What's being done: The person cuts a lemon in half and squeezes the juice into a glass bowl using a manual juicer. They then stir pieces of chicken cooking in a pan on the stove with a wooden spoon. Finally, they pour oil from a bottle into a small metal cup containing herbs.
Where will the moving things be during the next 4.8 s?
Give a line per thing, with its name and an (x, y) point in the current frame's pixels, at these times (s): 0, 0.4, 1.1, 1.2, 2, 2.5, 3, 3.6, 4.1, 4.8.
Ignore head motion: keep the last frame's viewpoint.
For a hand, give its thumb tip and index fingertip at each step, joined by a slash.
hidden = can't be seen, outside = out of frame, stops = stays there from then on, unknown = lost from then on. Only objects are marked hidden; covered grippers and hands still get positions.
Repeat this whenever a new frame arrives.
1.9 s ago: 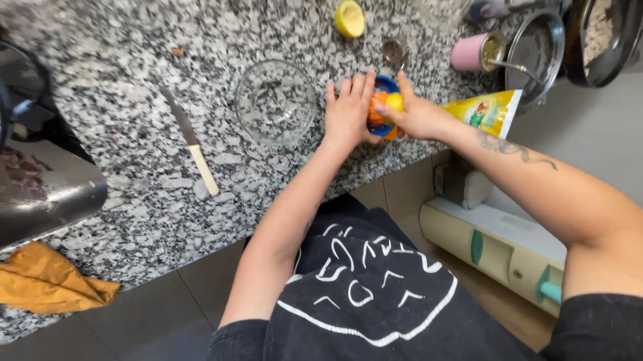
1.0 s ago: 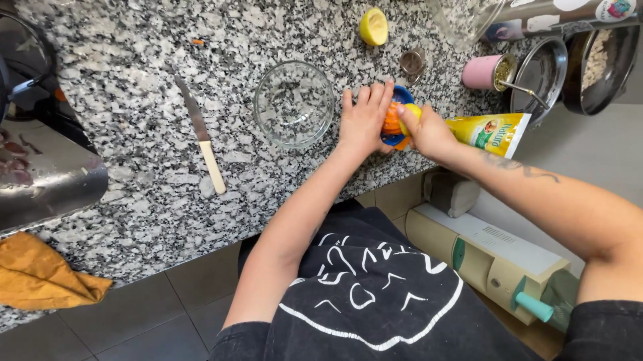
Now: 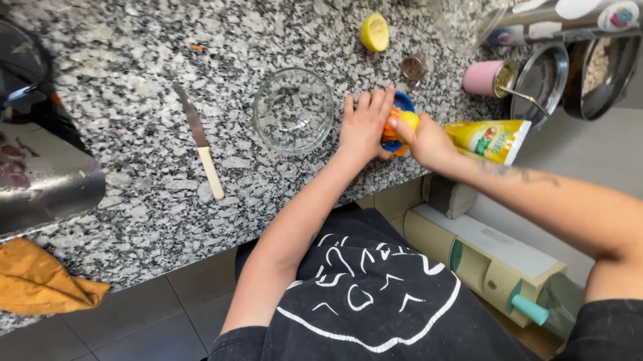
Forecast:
right hand: (391, 122)/(412, 129) (421, 143)/(419, 112) (399, 146)/(425, 121) (399, 146)/(428, 123) (416, 143)/(422, 116) (382, 135)/(419, 134) (394, 141)/(423, 121) (405, 144)/(418, 120) (392, 120)/(409, 144) (400, 106)/(413, 142)

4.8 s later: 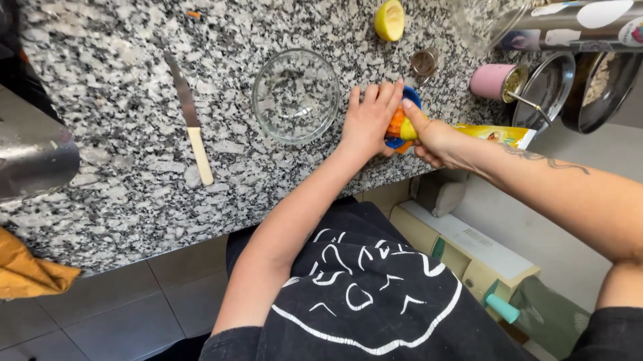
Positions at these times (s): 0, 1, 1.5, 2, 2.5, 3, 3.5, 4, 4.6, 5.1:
squeezed lemon half: (409, 128) (409, 126) (418, 122) (448, 129) (415, 124) (402, 122) (412, 119) (408, 123) (401, 107) (438, 56)
blue and orange juicer: (400, 121) (401, 122) (402, 119) (396, 115) (390, 114) (392, 112) (398, 115) (396, 116) (388, 115) (393, 125)
left hand: (383, 152)/(398, 83) (386, 151)/(399, 83) (386, 151)/(395, 81) (395, 153)/(401, 79) (390, 161)/(403, 87) (385, 154)/(393, 83) (382, 153)/(391, 83) (377, 151)/(392, 84) (385, 155)/(392, 87) (423, 171)/(417, 97)
right hand: (407, 103)/(415, 142) (406, 101)/(415, 133) (410, 141)/(426, 115) (442, 158)/(460, 111) (421, 150)/(441, 122) (407, 152)/(424, 111) (394, 132)/(427, 123) (395, 144)/(422, 116) (413, 91)/(408, 115) (448, 86)/(487, 53)

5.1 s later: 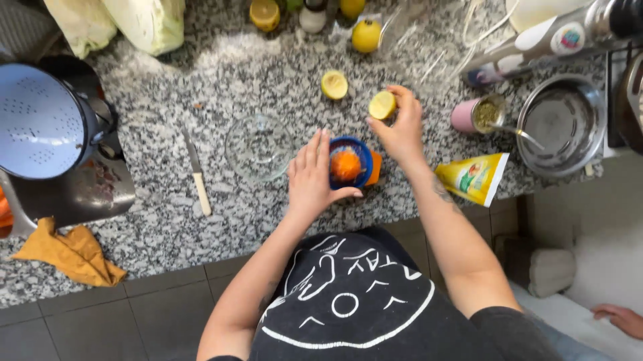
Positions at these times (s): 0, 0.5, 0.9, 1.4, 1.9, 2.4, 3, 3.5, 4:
squeezed lemon half: (382, 104) (363, 85) stops
yellow lemon: hidden outside outside (175, 240) (187, 210) (183, 207) (182, 202) stops
knife with cream handle: (196, 170) (196, 170) (196, 170) (196, 170) (229, 198) (186, 225) (185, 207) (183, 198) (198, 211)
left hand: (360, 197)/(324, 133) (303, 175)/(279, 149) (239, 205)/(221, 191) (192, 240)/(178, 223) (199, 224)/(175, 200) (191, 218)/(169, 198) (187, 213)/(169, 193) stops
right hand: (368, 123)/(390, 92) outside outside (211, 222)/(209, 203) (239, 226)/(235, 210) (194, 262)/(181, 248) (188, 238)/(175, 222) (185, 229)/(170, 213) (204, 244)/(188, 228)

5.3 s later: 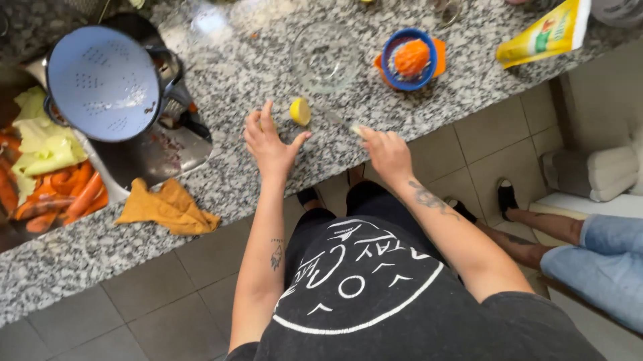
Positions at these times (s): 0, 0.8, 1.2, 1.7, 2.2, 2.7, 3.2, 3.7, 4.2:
blue and orange juicer: (410, 59) (413, 60) (207, 189) (35, 265) (34, 266) (34, 266) hidden hidden hidden
yellow lemon: (299, 111) (282, 129) (84, 313) outside outside hidden hidden hidden hidden
knife with cream handle: (347, 124) (320, 89) (320, 89) (320, 89) (320, 89) (320, 89) (320, 89) hidden hidden
small garlic piece: hidden hidden hidden outside outside (140, 154) (341, 18) hidden hidden
left hand: (308, 134)/(268, 102) (298, 126)/(270, 120) (81, 300)/(81, 309) outside outside (154, 147)/(146, 138) (334, 40)/(330, 34) outside outside
right hand: (365, 145)/(362, 127) (441, 46)/(430, 37) (216, 172)/(209, 164) (45, 255)/(47, 243) (173, 214)/(131, 211) (161, 231)/(138, 212) (477, 163)/(479, 145) outside outside

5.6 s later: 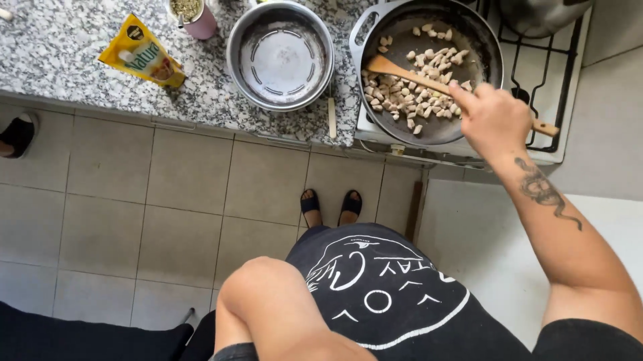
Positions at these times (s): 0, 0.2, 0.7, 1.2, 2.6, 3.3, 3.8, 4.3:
wooden spoon: (447, 90) (484, 103) (539, 128) (585, 117) (462, 91) (491, 111) (462, 105) (520, 101)
white stove knob: (397, 149) (397, 149) (397, 149) (427, 145) (410, 149) stops
left hand: outside (245, 355)/(246, 351) (330, 188)/(332, 201) (388, 151)/(403, 158) (317, 227)/(320, 229) (317, 231)/(317, 232) (321, 239)/(321, 239) (320, 239)/(320, 240)
right hand: (468, 97)/(457, 87) (498, 106)/(490, 103) (558, 134)/(551, 124) (607, 117)/(589, 113) (479, 97)/(468, 91) (517, 129)/(505, 122) (480, 114)/(470, 108) (531, 108)/(520, 104)

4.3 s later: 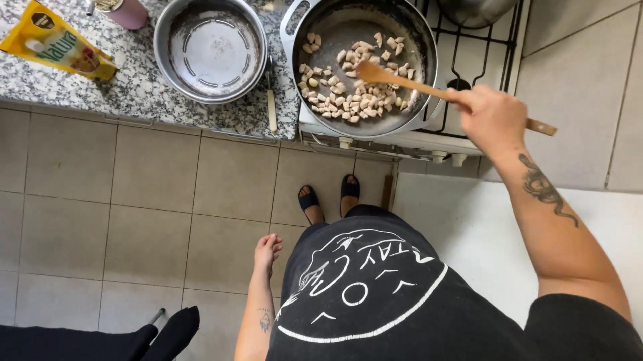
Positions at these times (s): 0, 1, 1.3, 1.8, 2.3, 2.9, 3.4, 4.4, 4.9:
wooden spoon: (444, 94) (458, 98) (492, 114) (403, 91) (427, 60) (434, 93) (400, 147) (489, 124) (492, 93)
left hand: (275, 236)/(276, 237) (308, 200)/(311, 202) (340, 150)/(350, 157) (313, 185)/(313, 189) (287, 225)/(290, 225) (284, 224)/(287, 224) (283, 218)/(285, 219) (283, 226)/(284, 228) (284, 228)/(285, 229)
right hand: (454, 101)/(444, 97) (475, 103)/(466, 98) (496, 113)/(488, 114) (415, 93)/(406, 93) (428, 56)/(419, 58) (449, 96)/(438, 90) (420, 152)/(405, 143) (487, 120)/(477, 124) (490, 93)/(483, 95)

